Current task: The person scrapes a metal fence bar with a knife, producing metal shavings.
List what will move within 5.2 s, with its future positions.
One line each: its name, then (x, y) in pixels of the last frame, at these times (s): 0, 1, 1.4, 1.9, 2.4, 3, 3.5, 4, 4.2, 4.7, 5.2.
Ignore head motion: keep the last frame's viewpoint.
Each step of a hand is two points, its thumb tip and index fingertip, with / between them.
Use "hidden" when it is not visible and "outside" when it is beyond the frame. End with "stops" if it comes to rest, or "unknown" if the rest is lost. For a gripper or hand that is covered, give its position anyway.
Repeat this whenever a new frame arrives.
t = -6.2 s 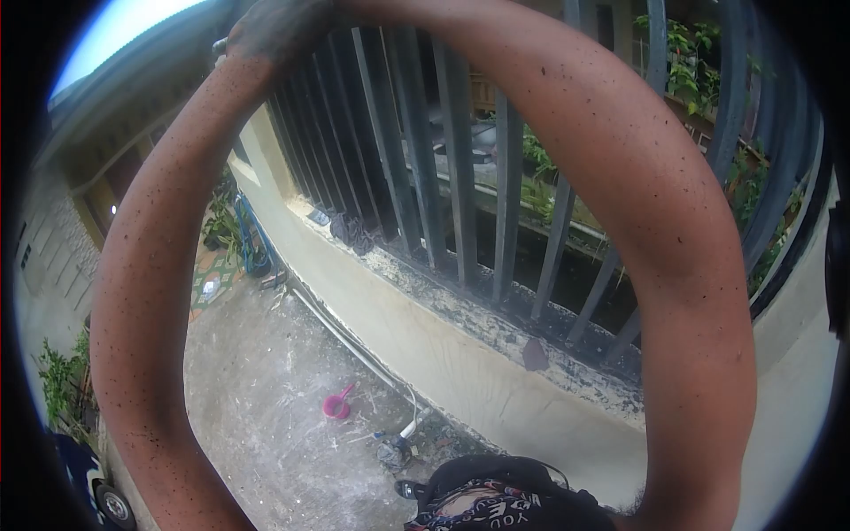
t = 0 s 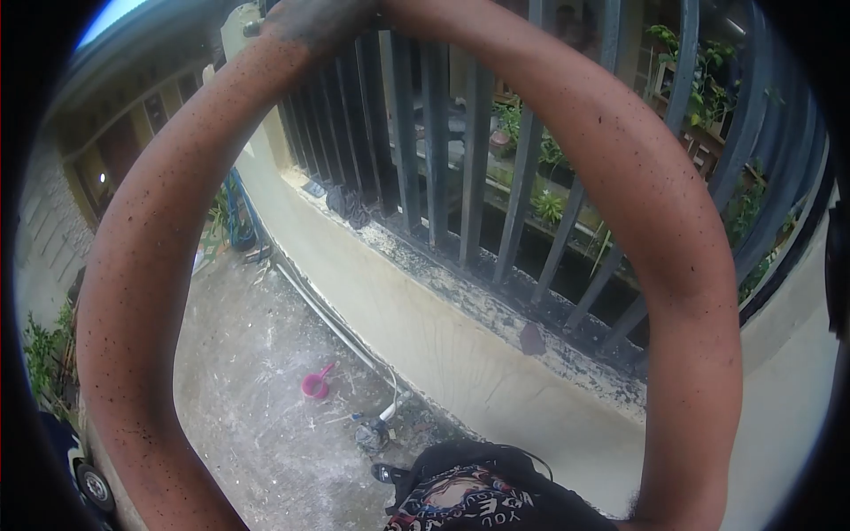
steel knife with silver handle: (258, 25) outside outside outside outside outside outside (281, 13) (266, 20) (389, 39) (382, 7)
left hand: (355, 25)/(345, 27) outside outside (346, 2)/(327, 1) outside outside outside (348, 2)/outside (344, 15)/(338, 16) (362, 38)/(363, 34) (349, 12)/(352, 9)
right hand: (376, 13)/(390, 10) outside outside (439, 94)/(480, 50) (348, 69)/(399, 17) (376, 37)/(426, 22) (401, 21)/(385, 28) (399, 23)/(383, 19) (396, 45)/(408, 26) (402, 70)/(412, 41) (402, 35)/(419, 7)

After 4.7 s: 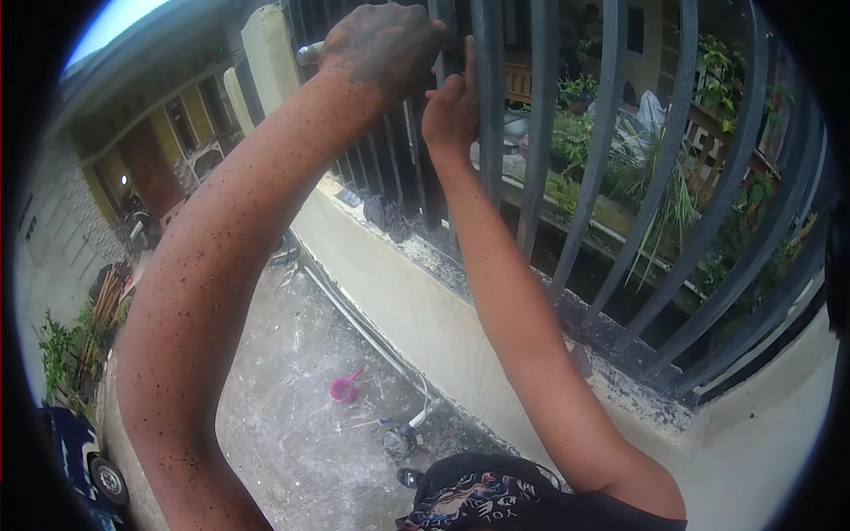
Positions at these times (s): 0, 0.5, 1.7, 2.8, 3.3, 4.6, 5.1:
steel knife with silver handle: (438, 44) (431, 8) (439, 10) (440, 59) (440, 33) (439, 39) outside
left hand: (411, 43)/(411, 38) (396, 13)/(398, 9) (428, 6)/(402, 9) (409, 62)/(428, 55) (406, 40)/(423, 33) (407, 47)/(410, 38) outside
right hand: (452, 79)/(460, 47) (455, 41)/(469, 11) (448, 45)/(461, 15) (450, 93)/(471, 59) (454, 72)/(466, 40) (453, 69)/(465, 38) outside

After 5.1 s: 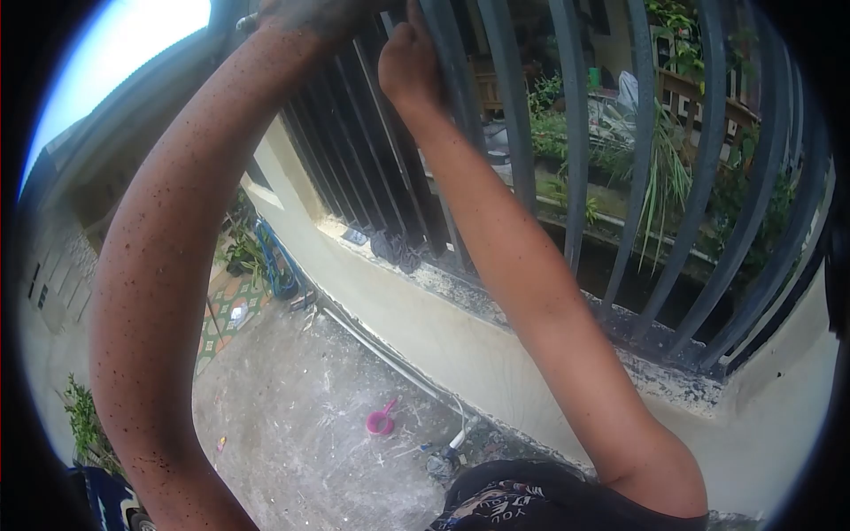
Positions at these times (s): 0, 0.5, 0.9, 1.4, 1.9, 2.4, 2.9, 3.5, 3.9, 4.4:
steel knife with silver handle: (250, 23) (302, 30) (347, 40) (401, 59) outside outside (396, 101) (387, 68) (323, 66) (240, 75)
left hand: (351, 7)/(341, 6) outside outside (369, 65)/(382, 63) outside/(345, 2) outside (377, 110)/(374, 103) (370, 70)/(412, 55) (354, 48)/(394, 40) (390, 42)/(404, 31)
right hand: (402, 20)/outside outside outside (420, 90)/(433, 62) (415, 21)/outside (402, 4)/outside (421, 136)/(442, 89) (399, 106)/(426, 57) (417, 78)/(412, 75) (412, 64)/(397, 71)

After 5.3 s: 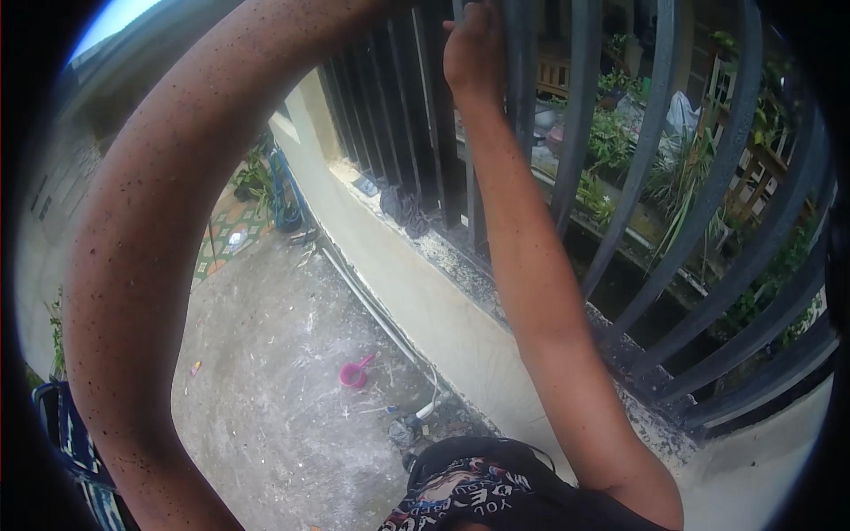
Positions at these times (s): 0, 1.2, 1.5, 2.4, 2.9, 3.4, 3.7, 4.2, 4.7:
steel knife with silver handle: hidden outside outside (262, 24) (273, 36) (276, 45) (276, 59) (288, 68) (287, 92)
left hand: outside (432, 4)/outside outside outside (433, 6)/outside (426, 4)/(400, 6) (433, 15)/(408, 19) (425, 20)/(405, 24) (423, 46)/(405, 48)
right hand: (474, 5)/outside (470, 63)/(458, 54) outside outside outside outside outside outside (474, 17)/(457, 13)

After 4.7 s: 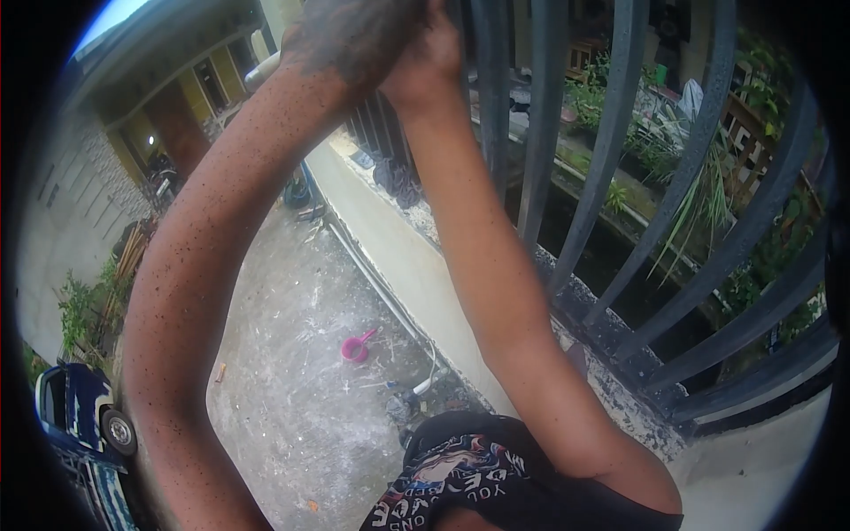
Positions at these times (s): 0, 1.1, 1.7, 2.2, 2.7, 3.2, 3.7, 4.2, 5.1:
steel knife with silver handle: (264, 69) (282, 75) (355, 207) (389, 358) (407, 393) (425, 426) (447, 403) (445, 364) (437, 236)
left hand: (388, 18)/(374, 21) (416, 27)/(402, 15) (360, 205)/(365, 209) (325, 343)/(336, 346) unknown
right hand: outside outside (376, 216)/(372, 205) (392, 370)/(399, 375) unknown

